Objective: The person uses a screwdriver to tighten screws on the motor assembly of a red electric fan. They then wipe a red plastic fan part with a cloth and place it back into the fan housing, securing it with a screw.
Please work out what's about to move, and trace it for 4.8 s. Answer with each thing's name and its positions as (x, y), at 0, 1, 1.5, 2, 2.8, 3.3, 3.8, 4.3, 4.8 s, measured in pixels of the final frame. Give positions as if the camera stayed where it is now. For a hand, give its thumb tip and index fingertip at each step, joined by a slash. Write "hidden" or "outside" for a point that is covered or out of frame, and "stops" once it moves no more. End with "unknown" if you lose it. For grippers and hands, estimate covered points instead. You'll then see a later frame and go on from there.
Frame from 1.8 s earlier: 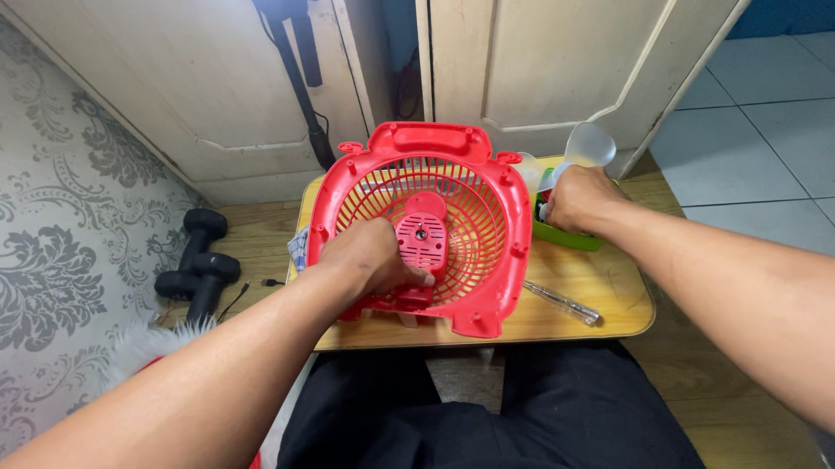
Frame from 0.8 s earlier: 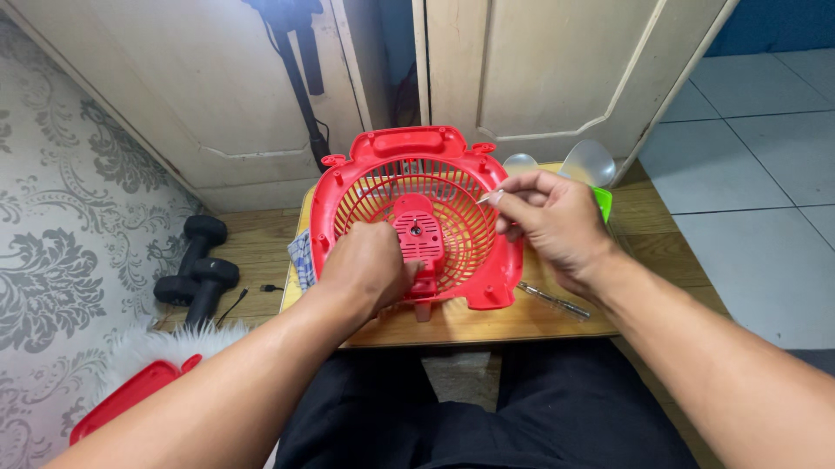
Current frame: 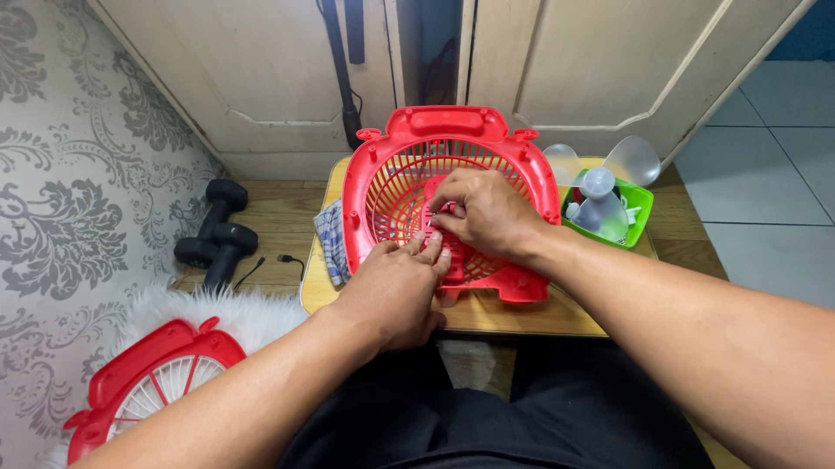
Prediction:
clear-handled screwdriver: (586, 299) (586, 299) (586, 299) (586, 299) (588, 217) (468, 208) (445, 208) (440, 210) hidden
right hand: (438, 221)/(435, 210) (451, 232)/(432, 212) (460, 253)/(427, 224) (500, 190)/(485, 178) (591, 228)/(599, 228) (471, 209)/(468, 197) (459, 205)/(451, 198) (455, 210)/(453, 200) (439, 189)/(445, 187)

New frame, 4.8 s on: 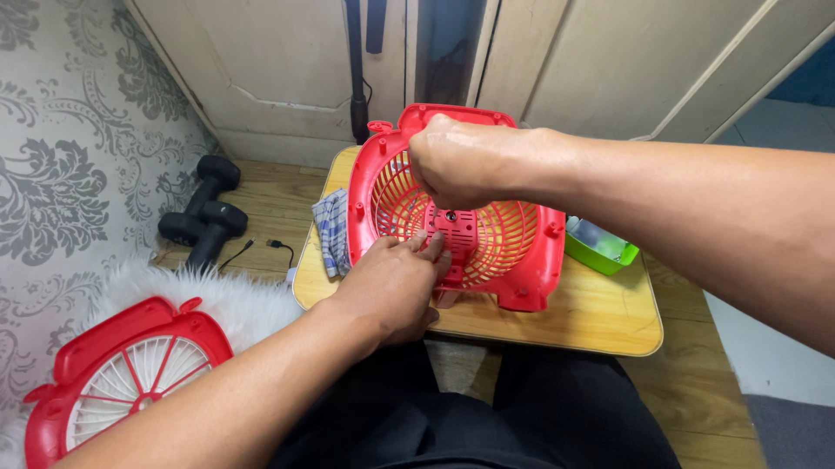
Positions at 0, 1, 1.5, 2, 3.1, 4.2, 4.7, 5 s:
left hand: (428, 318)/(442, 255) (432, 320)/(439, 251) (453, 296)/(432, 260) (451, 296)/(434, 258) (433, 285)/(441, 250) (403, 284)/(440, 251) stops
right hand: (449, 190)/(455, 189) (423, 185)/(452, 189) (431, 207)/(448, 188) (432, 201)/(431, 195) (454, 217)/(453, 186) (440, 199)/(454, 186) (453, 193)/(453, 188) (447, 213)/(452, 186)

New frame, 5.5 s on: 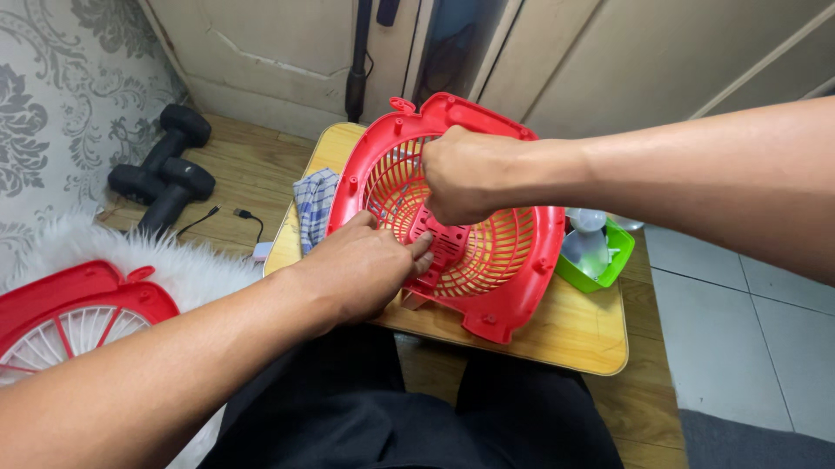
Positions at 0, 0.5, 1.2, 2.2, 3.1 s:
right hand: (439, 206)/(466, 196) (455, 201)/(465, 192) (447, 203)/(464, 200) (458, 198)/(455, 191) (435, 204)/(451, 181)

